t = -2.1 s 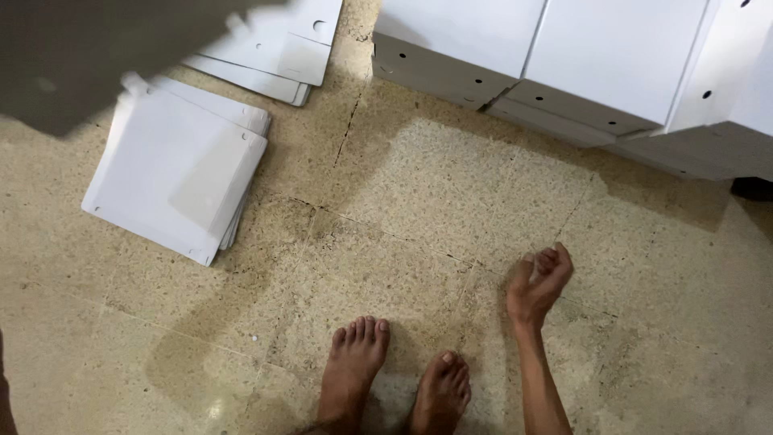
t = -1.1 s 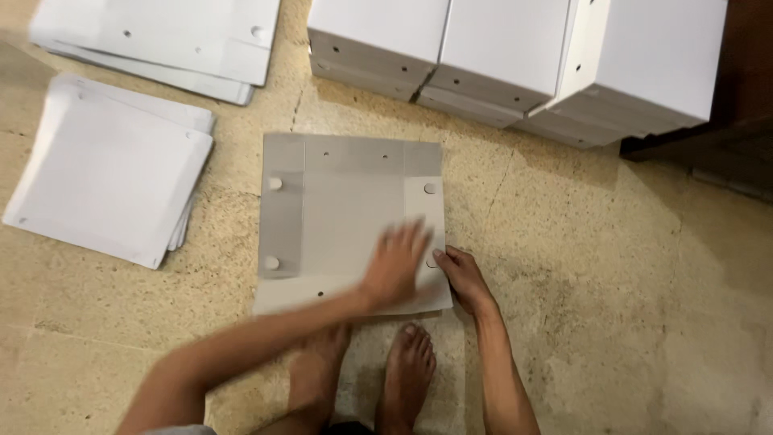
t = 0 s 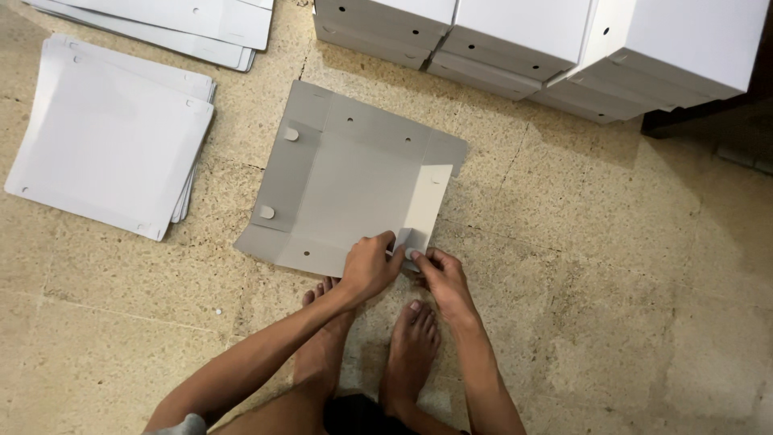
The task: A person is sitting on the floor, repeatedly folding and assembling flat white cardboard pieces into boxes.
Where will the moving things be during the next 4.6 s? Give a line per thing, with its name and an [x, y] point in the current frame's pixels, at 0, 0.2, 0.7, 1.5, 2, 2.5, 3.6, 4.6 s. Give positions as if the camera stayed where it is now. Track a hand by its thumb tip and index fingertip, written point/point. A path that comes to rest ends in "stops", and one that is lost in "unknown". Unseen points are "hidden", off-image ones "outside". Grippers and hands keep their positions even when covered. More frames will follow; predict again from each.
grey and white cardboard box: [350, 187] [349, 186] [349, 187] [344, 198] [348, 203] [351, 208] [343, 219] [343, 216]
left hand: [403, 250]/[391, 256] [412, 254]/[410, 252] [393, 244]/[393, 248] [394, 256]/[396, 250] [436, 145]/[459, 130] [407, 151]/[422, 158] [414, 197]/[412, 192] [420, 211]/[426, 202]
right hand: [402, 251]/[404, 263] [404, 248]/[407, 259] [394, 255]/[400, 265] [393, 267]/[397, 271] [424, 179]/[427, 180] [434, 188]/[427, 198] [422, 190]/[420, 207] [425, 194]/[414, 204]

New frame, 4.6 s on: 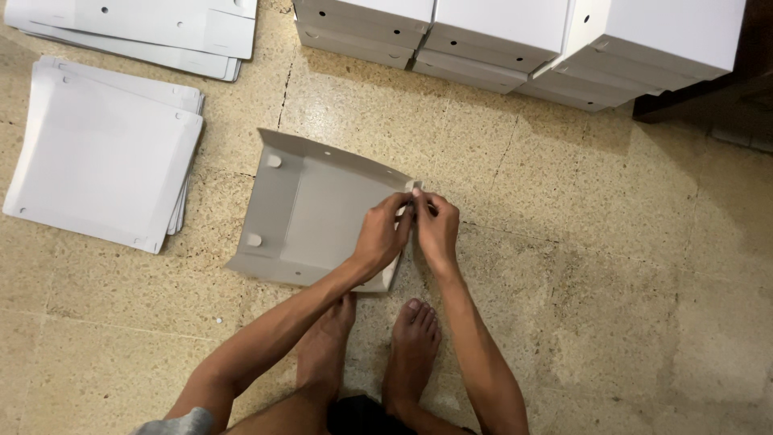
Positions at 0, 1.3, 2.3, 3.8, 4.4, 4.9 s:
grey and white cardboard box: [335, 217] [348, 210] [349, 172] [354, 171] [350, 176] [351, 185]
left hand: [411, 209]/[416, 200] [309, 264]/[254, 231] [295, 207]/[251, 196] [382, 233]/[377, 238] [368, 230]/[363, 242] [372, 238]/[363, 251]
right hand: [414, 191]/[405, 202] [413, 247]/[418, 234] [395, 260]/[388, 247] [412, 238]/[419, 234] [444, 169]/[442, 169] [440, 180]/[434, 172]

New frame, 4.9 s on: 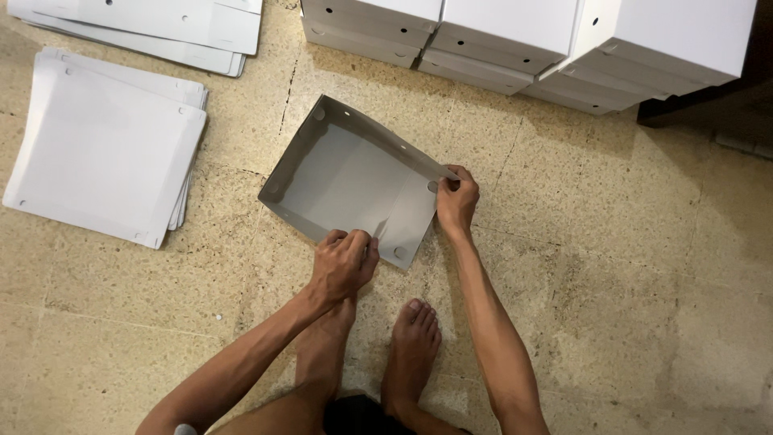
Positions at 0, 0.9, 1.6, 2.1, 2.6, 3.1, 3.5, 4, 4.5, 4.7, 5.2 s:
grey and white cardboard box: [355, 184] [352, 179] [350, 173] [348, 174] [351, 175] [345, 172] [344, 173] [342, 174] stops
left hand: [376, 238]/[367, 251] [382, 236]/[374, 247] [390, 235]/[381, 241] [390, 241]/[380, 249] [392, 240]/[384, 247] [388, 231]/[379, 235] [385, 236]/[378, 238] [384, 237]/[384, 238] [384, 239]/[386, 241] [382, 242]/[385, 243] [383, 242]/[388, 237]
right hand: [444, 181]/[438, 173] [430, 182]/[433, 183] [419, 197]/[417, 175] [411, 185]/[453, 189] [417, 203]/[430, 182] [401, 233]/[399, 230] [386, 243]/[392, 230] [384, 239]/[391, 226] [383, 238]/[391, 226] [383, 238]/[392, 227] [374, 240]/[385, 228]

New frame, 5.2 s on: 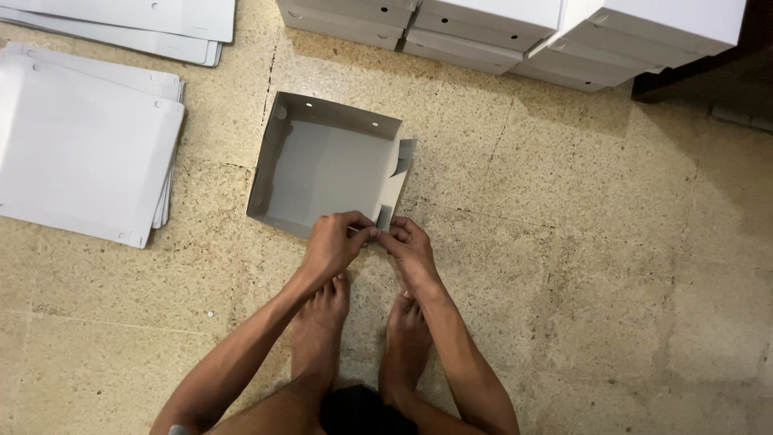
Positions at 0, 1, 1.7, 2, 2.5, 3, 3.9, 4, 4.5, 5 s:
grey and white cardboard box: [325, 169] [318, 180] [325, 196] [325, 194] [321, 197] [321, 200] [326, 205] [325, 205] [330, 195] [371, 174]
left hand: [371, 233]/[376, 227] [372, 230]/[374, 233] [402, 159]/[394, 153] [395, 163]/[392, 166] [391, 166]/[390, 169] [390, 173]/[389, 176] [388, 184]/[394, 174] [390, 187]/[396, 175] [403, 207]/[406, 208] [397, 245]/[409, 225]
right hand: [361, 231]/[373, 218] [380, 239]/[375, 228] [400, 164]/[396, 175] [400, 168]/[397, 182] [391, 176]/[390, 185] [391, 181]/[392, 189] [396, 183]/[390, 193] [393, 184]/[387, 194] [430, 200]/[415, 195] [421, 248]/[429, 214]

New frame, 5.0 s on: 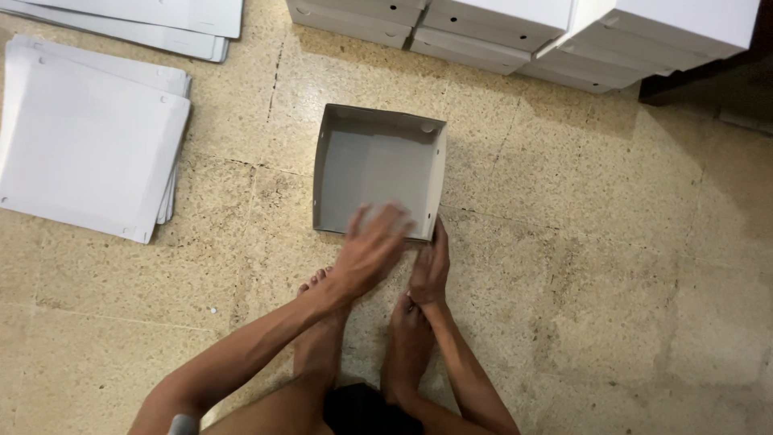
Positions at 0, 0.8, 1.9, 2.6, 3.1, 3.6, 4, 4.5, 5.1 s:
grey and white cardboard box: [378, 173] [386, 171] [385, 172] [371, 148] [386, 156] [397, 164] [400, 180] [401, 211] [401, 216]
left hand: [402, 244]/[415, 224] [332, 222]/[330, 194] [332, 222]/[333, 195] [328, 223]/[306, 173] [339, 214]/[328, 177] [349, 205]/[342, 192] [331, 221]/[328, 225] [363, 219]/[335, 207] [360, 171]/[354, 154]
right hand: [427, 248]/[435, 214] [417, 234]/[428, 211] [417, 235]/[427, 212] [420, 228]/[452, 204] [427, 227]/[431, 210] [441, 220]/[443, 234] [439, 233]/[444, 255] [432, 242]/[449, 263] [462, 193]/[457, 202]

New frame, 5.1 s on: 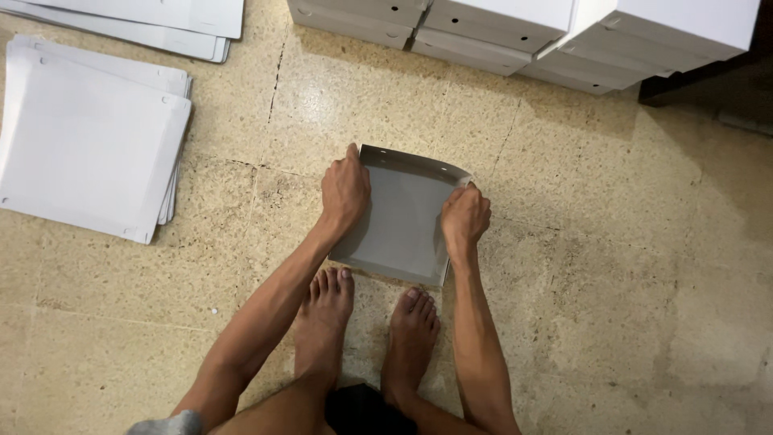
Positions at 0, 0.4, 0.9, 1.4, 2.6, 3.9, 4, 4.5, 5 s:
grey and white cardboard box: [401, 216] [401, 216] [400, 220] [402, 214] [385, 162] [385, 162] [385, 162] [385, 162] [361, 149]
flat white cardboard lid sheet: [92, 149] [92, 149] [92, 149] [92, 149] [92, 149] [64, 155] [55, 157] outside outside
left hand: [360, 171]/[354, 154] [367, 165]/[356, 146] [336, 218]/[340, 191] [338, 211]/[345, 187] [263, 148]/[263, 128] [157, 122]/[143, 79] [156, 137]/[143, 86] [30, 111]/[36, 119] outside
right hand: [462, 193]/[457, 202] [459, 188]/[454, 195] [456, 237]/[458, 221] [458, 231]/[462, 213] [485, 192]/[480, 177] [458, 227]/[477, 206] [458, 226]/[477, 206] [459, 226]/[475, 206] [398, 197]/[413, 168]

